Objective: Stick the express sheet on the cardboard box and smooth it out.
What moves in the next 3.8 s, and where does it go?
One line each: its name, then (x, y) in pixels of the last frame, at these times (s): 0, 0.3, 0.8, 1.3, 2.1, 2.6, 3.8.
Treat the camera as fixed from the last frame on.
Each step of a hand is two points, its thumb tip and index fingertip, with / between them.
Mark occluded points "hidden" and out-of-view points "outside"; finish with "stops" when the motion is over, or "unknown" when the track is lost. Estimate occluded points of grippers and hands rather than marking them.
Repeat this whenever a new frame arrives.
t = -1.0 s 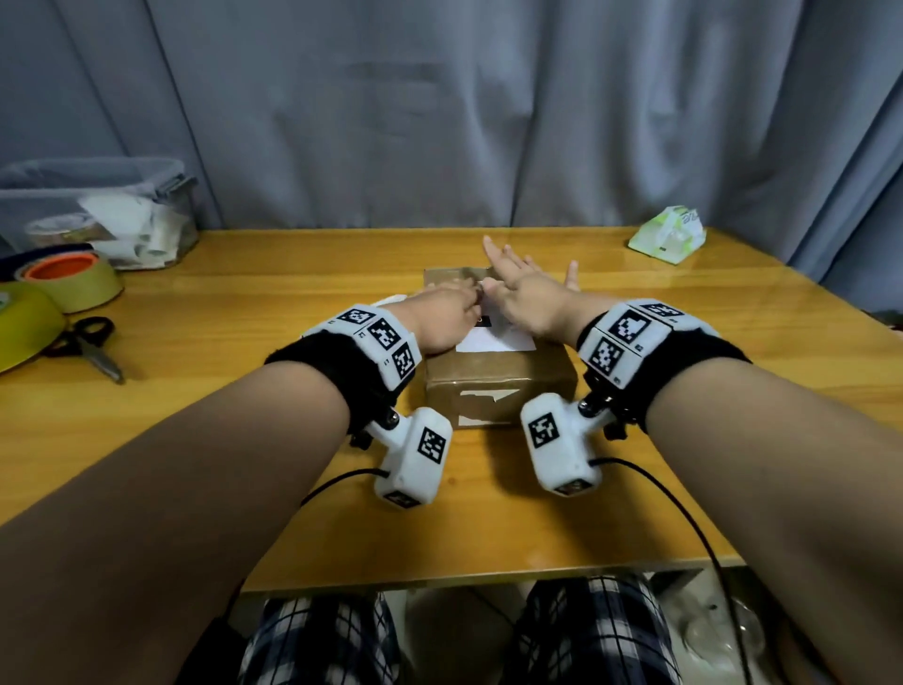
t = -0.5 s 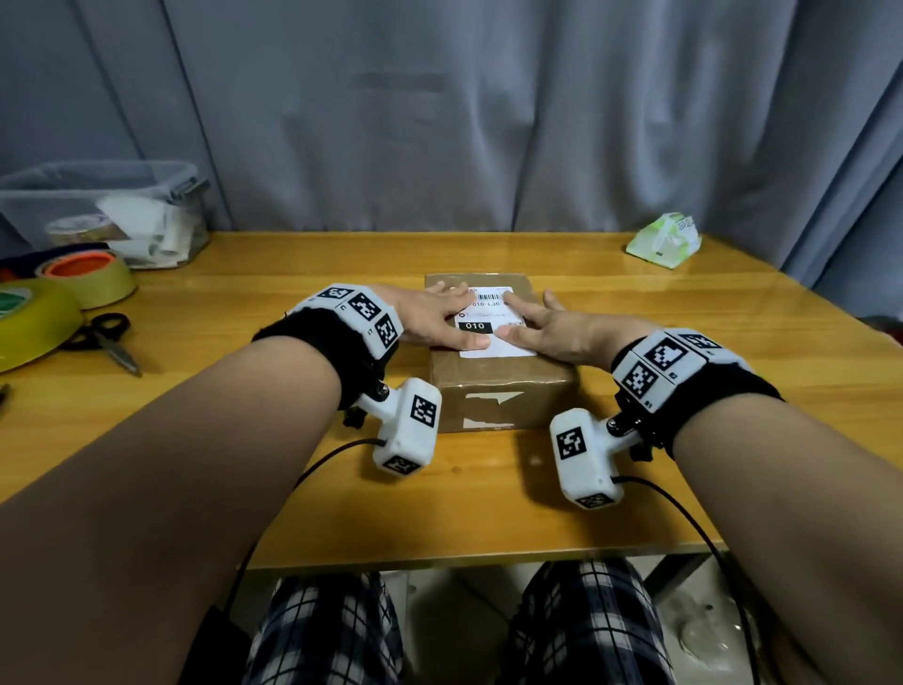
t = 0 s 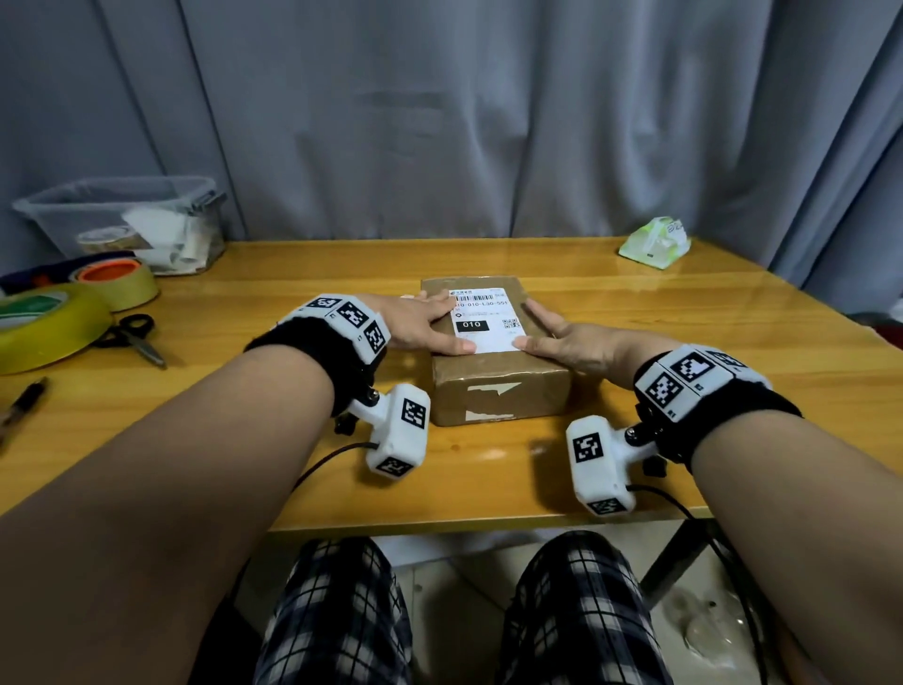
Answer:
brown cardboard box with white shipping label: (492, 350) (496, 357) (490, 359) (490, 331) (492, 328) (492, 319) (490, 316)
left hand: (471, 349)/(451, 298) (481, 350)/(455, 299) (474, 363)/(459, 313) (480, 308)/(470, 279) (481, 288)/(477, 270) (479, 277)/(460, 259) (459, 307)/(459, 278)
right hand: (512, 348)/(524, 306) (524, 350)/(511, 300) (501, 351)/(487, 317) (495, 293)/(491, 289) (487, 289)/(481, 268) (511, 269)/(515, 260) (526, 301)/(519, 281)

